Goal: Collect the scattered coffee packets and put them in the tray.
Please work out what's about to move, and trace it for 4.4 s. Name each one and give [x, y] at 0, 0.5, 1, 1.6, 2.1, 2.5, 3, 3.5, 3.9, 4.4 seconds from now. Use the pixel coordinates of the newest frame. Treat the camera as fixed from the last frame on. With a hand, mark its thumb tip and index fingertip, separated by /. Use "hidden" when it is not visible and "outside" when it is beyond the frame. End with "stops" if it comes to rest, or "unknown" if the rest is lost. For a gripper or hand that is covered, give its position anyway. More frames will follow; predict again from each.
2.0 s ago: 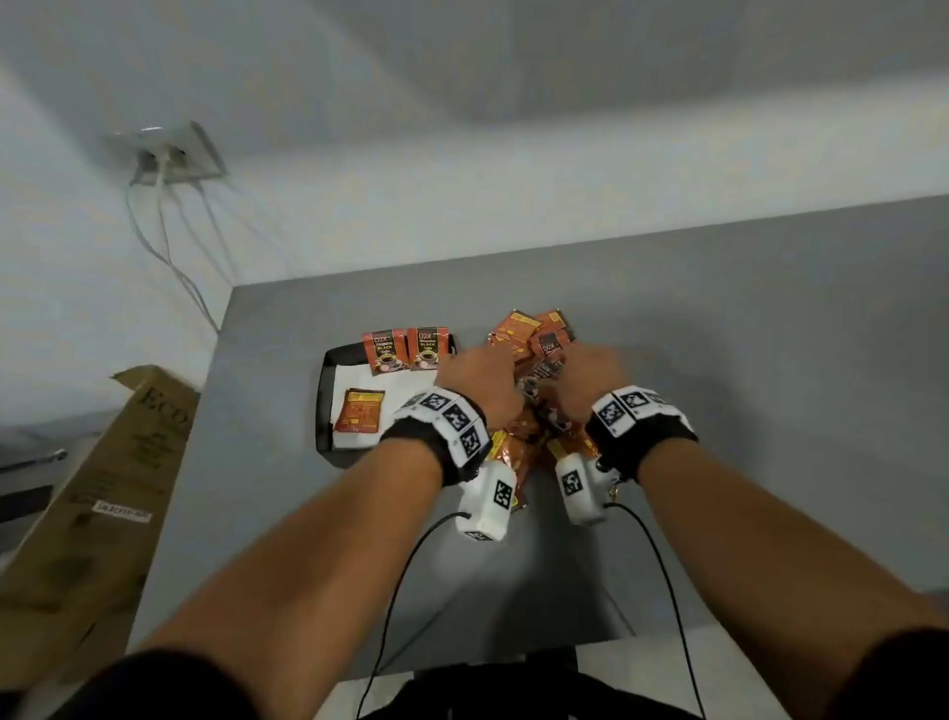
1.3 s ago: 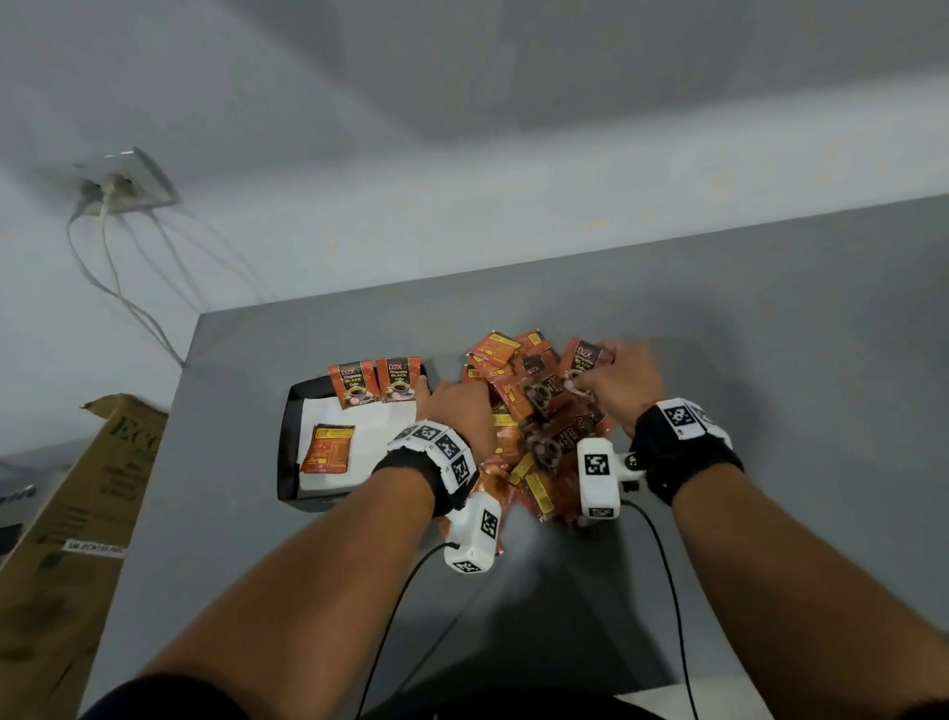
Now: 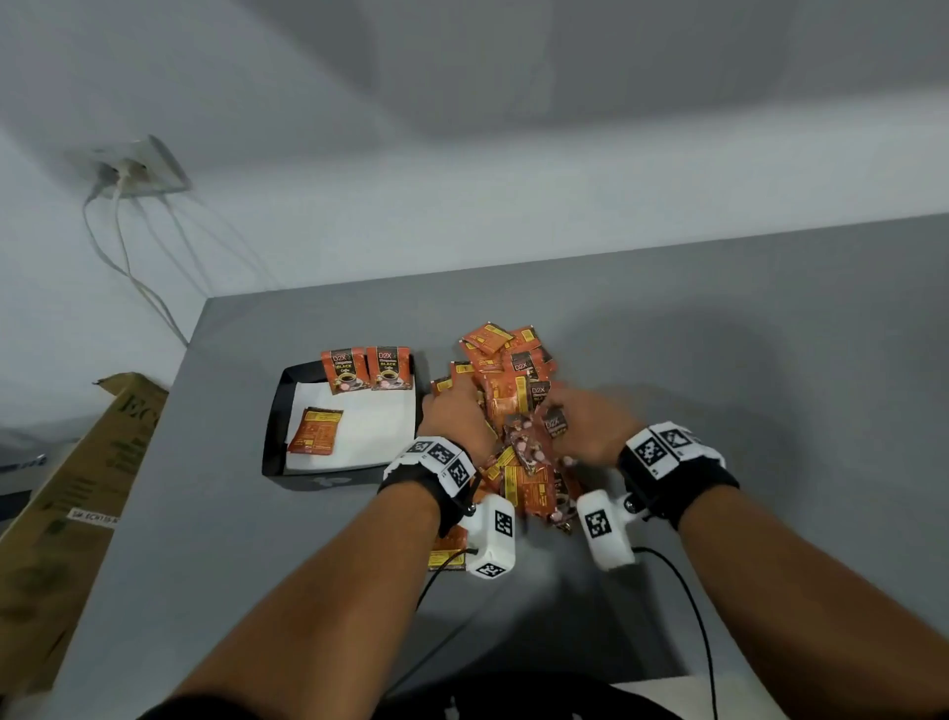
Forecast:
bunch of orange and yellow packets: hidden hidden hidden hidden [479, 455] [461, 527] [457, 548] [475, 555] [471, 542] [461, 528]
bunch of dark orange coffee packets: hidden hidden hidden hidden [549, 438] [533, 444] [516, 490] [534, 454] [529, 427] [522, 429]
left hand: [478, 427]/[472, 396] [489, 370]/[483, 383] [508, 335]/[498, 357] [497, 409]/[513, 380] [477, 428]/[501, 405] [440, 529]/[459, 510] [439, 542]/[464, 513] [456, 555]/[484, 519] [463, 536]/[478, 502] [449, 534]/[460, 491]
right hand: [548, 452]/[538, 417] [533, 455]/[528, 422] [547, 460]/[534, 430] [540, 451]/[541, 414] [541, 452]/[536, 418] [524, 462]/[519, 424] [519, 506]/[510, 438] [521, 478]/[522, 438] [532, 441]/[539, 405] [535, 441]/[525, 395]

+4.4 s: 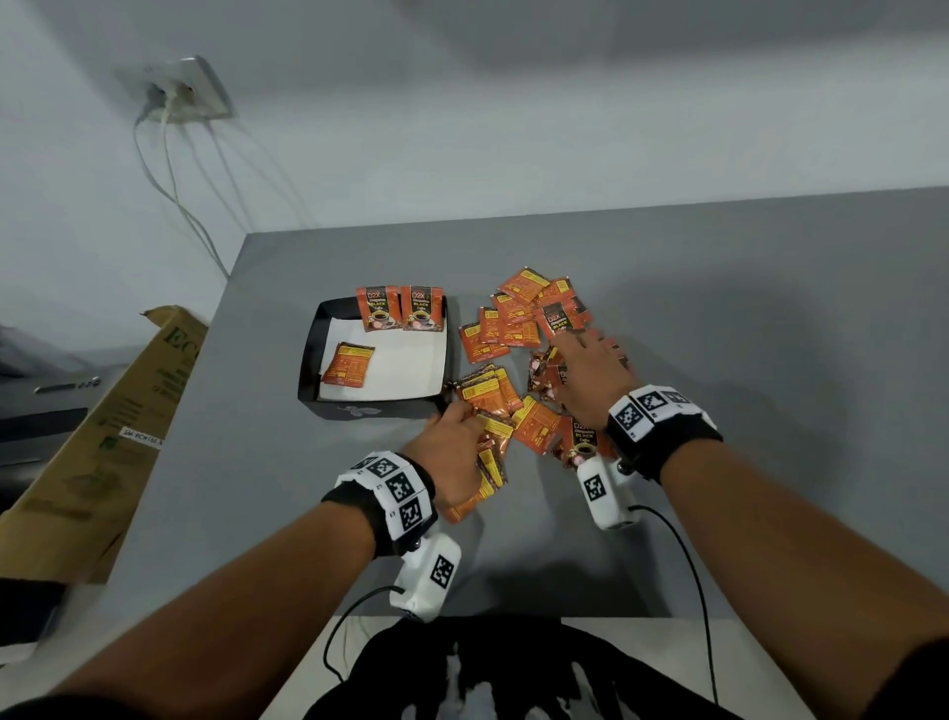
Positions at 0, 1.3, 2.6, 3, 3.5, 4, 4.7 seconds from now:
bunch of orange and yellow packets: [483, 465] [511, 428] [373, 361] [372, 369] [350, 355] [348, 349] [350, 357]
bunch of dark orange coffee packets: [550, 376] [604, 426] [365, 335] [355, 361] [346, 383] [339, 380] [368, 379]
left hand: [472, 468]/[484, 431] [501, 434]/[524, 398] [347, 363]/[360, 341] [357, 380]/[364, 349] [366, 414]/[369, 363] [357, 397]/[363, 367] [369, 335]/[371, 327]
right hand: [563, 388]/[556, 343] [598, 437]/[595, 405] [396, 347]/[389, 313] [388, 376]/[394, 357] [378, 411]/[394, 373] [367, 401]/[390, 358] [508, 317]/[517, 309]

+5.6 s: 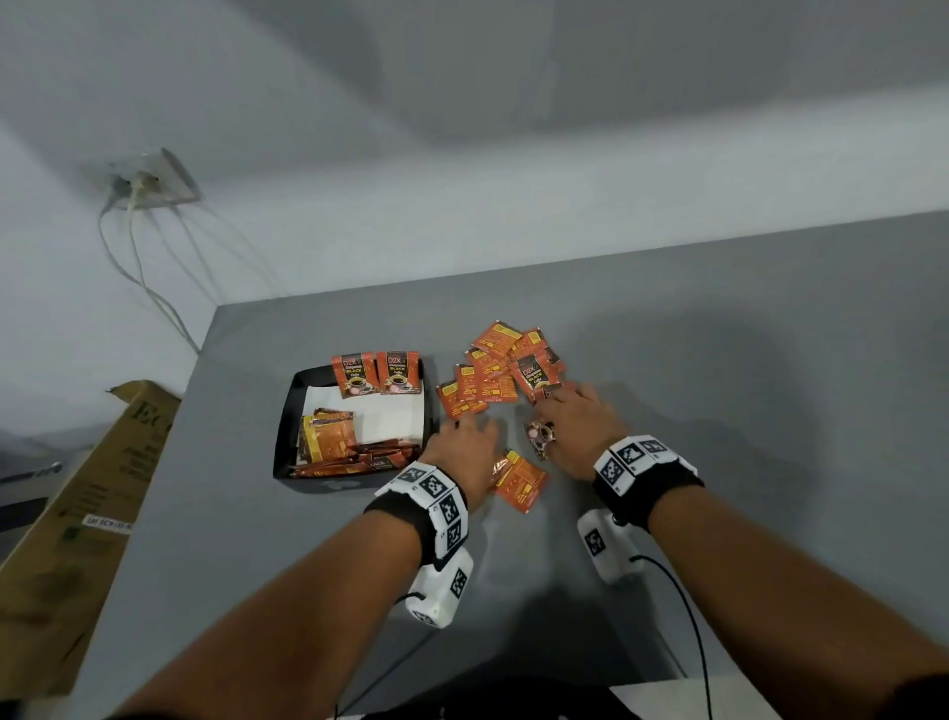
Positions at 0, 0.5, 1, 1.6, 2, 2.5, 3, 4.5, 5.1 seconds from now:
bunch of orange coffee packets: [516, 478] [518, 482] [480, 515] [477, 475] [491, 486] [506, 467] [522, 448] [484, 393] [481, 374]
bunch of brown and orange packets: [543, 435] [542, 426] [512, 476] [582, 428] [584, 441] [587, 422] [568, 386] [533, 362] [577, 324]
left hand: [480, 479]/[489, 420] [494, 478]/[505, 452] [466, 503]/[479, 477] [491, 402]/[485, 386] [501, 469]/[489, 461] [481, 507]/[491, 467] [518, 449]/[511, 444] [461, 367]/[468, 379] [490, 376]/[475, 377]
right hand: [544, 439]/[536, 405] [539, 434]/[540, 416] [513, 505]/[521, 448] [586, 442]/[589, 407] [596, 446]/[585, 414] [582, 434]/[590, 393] [567, 404]/[571, 413] [528, 381]/[533, 374] [571, 344]/[567, 342]

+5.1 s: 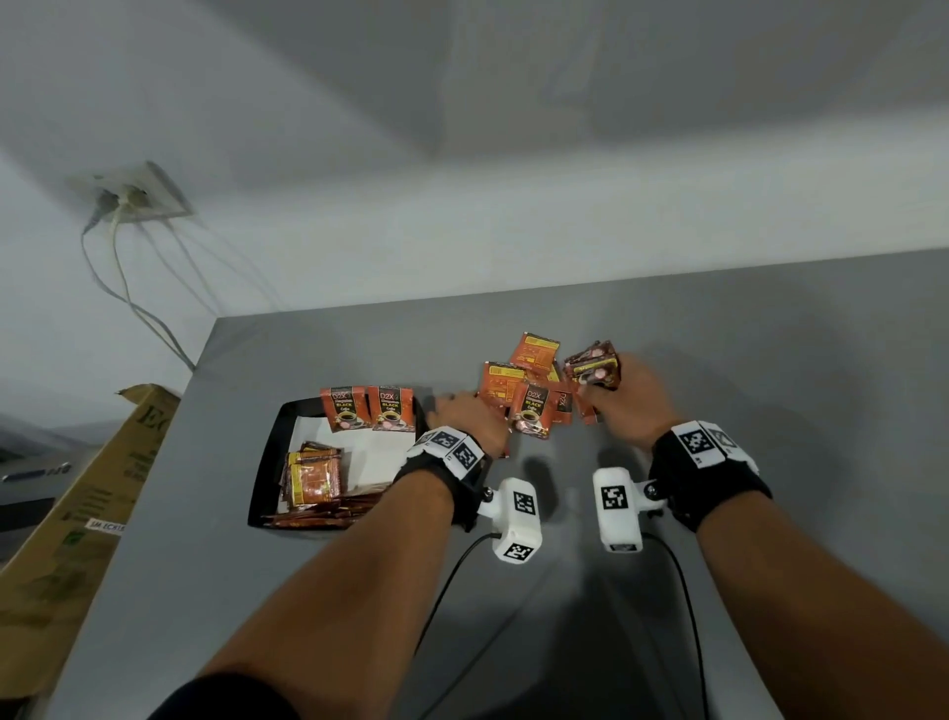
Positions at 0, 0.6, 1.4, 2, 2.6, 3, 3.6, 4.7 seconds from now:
bunch of dark orange coffee packets: [323, 514] [323, 514] [323, 514] [323, 514] [323, 514] [323, 514] [323, 514] [291, 506]
bunch of orange coffee packets: [478, 421] [477, 400] [529, 393] [523, 432] [472, 572] [268, 378] [314, 487] [306, 493]
bunch of brown and orange packets: [592, 365] [531, 403] [587, 405] [571, 433] [507, 555] [399, 419] [346, 458] [340, 488]
left hand: [491, 418]/[475, 416] [473, 376]/[475, 392] [514, 393]/[501, 374] [514, 450]/[516, 421] [463, 590]/[461, 548] [267, 391]/[274, 374] [299, 497]/[317, 472] [315, 520]/[322, 465]
right hand: [583, 389]/[579, 385] [521, 421]/[529, 393] [576, 432]/[588, 407] [566, 461]/[566, 420] [511, 572]/[495, 530] [392, 447]/[397, 405] [364, 470]/[338, 434] [329, 517]/[333, 452]

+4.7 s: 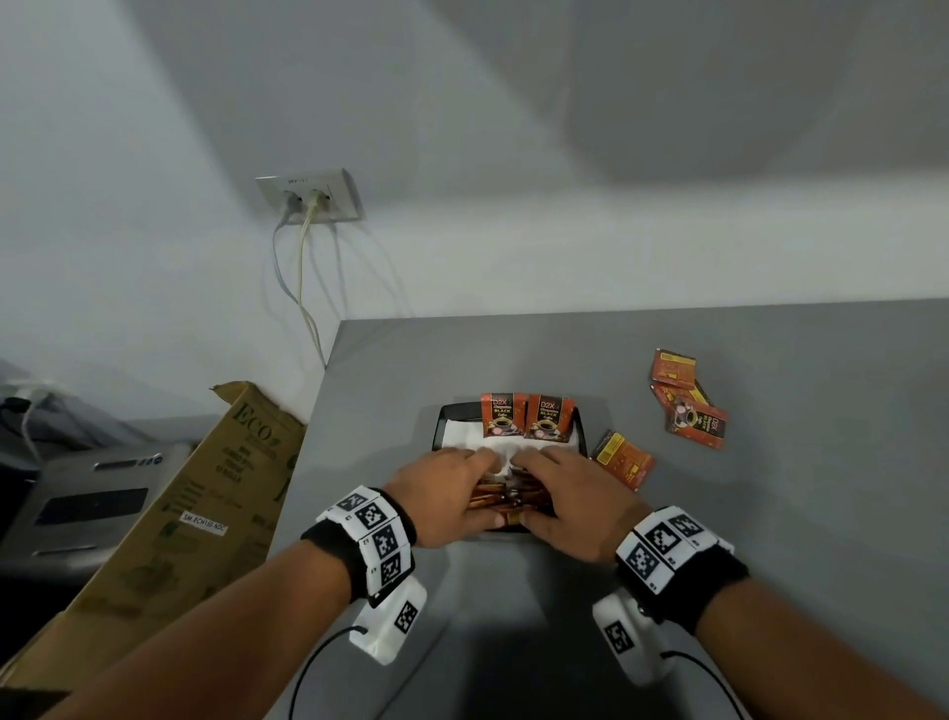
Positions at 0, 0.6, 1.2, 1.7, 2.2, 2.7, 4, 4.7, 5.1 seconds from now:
bunch of dark orange coffee packets: [507, 502] [500, 492] [502, 520] [498, 522] [502, 516] [504, 513] [517, 508] stops
bunch of brown and orange packets: [523, 488] [516, 469] [517, 496] [514, 498] [513, 493] [518, 489] hidden hidden hidden
orange packet with yellow stripe: [673, 368] [673, 368] [673, 368] [673, 368] [673, 368] [673, 368] [673, 368] [697, 379] [731, 366]
orange packet with yellow stripe: [624, 459] [624, 459] [624, 459] [624, 459] [624, 459] [624, 459] [765, 404] [706, 383] [744, 375]
small bunch of orange and black packets: [694, 417] [694, 417] [694, 417] [694, 417] [694, 417] [694, 417] hidden [696, 462] [700, 440]
left hand: [507, 518]/[500, 466] [488, 495]/[495, 452] [499, 550]/[503, 477] [496, 551]/[497, 477] [510, 551]/[498, 475] [518, 545]/[502, 453] [717, 442]/[714, 424] [686, 461]/[695, 429] [688, 441]/[690, 418]
right hand: [518, 517]/[510, 454] [521, 493]/[505, 443] [499, 538]/[512, 446] [503, 551]/[510, 469] [519, 549]/[509, 460] [506, 551]/[509, 445] [759, 402]/[764, 380] [703, 395]/[710, 360] [741, 375]/[738, 367]

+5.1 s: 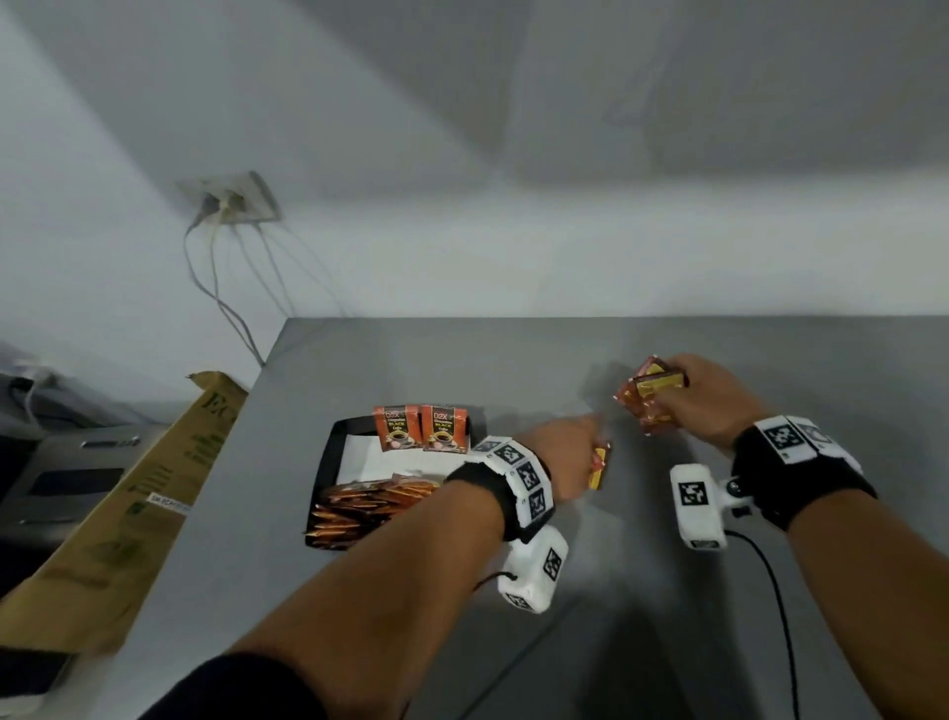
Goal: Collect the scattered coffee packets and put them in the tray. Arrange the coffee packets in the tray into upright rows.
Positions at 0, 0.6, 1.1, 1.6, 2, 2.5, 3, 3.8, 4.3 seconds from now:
bunch of dark orange coffee packets: [356, 521] [356, 521] [356, 521] [361, 531] [358, 531] [356, 527] [366, 527] [377, 548] [377, 548]
orange packet with yellow stripe: [644, 386] [422, 421] hidden hidden hidden hidden hidden hidden hidden
orange packet with yellow stripe: [658, 396] [428, 418] hidden hidden hidden hidden hidden hidden hidden
small bunch of orange and black packets: [598, 465] [398, 428] hidden hidden hidden hidden hidden hidden hidden
handful of orange and black coffee packets: hidden hidden hidden hidden hidden hidden [411, 479] [413, 435] [344, 424]
left hand: [580, 465]/[591, 440] [394, 437]/[385, 431] [367, 464]/[380, 453] [345, 582]/[389, 476] [364, 566]/[390, 475] [358, 561]/[382, 472] [359, 561]/[384, 476] [365, 511]/[380, 449] [352, 439]/[390, 423]
right hand: [653, 397]/[653, 388] [438, 423]/[440, 435] [417, 465]/[387, 452] [386, 571]/[387, 458] [371, 561]/[387, 459] [378, 511]/[393, 462] [397, 497]/[413, 475] [416, 444]/[417, 429] [339, 444]/[340, 397]

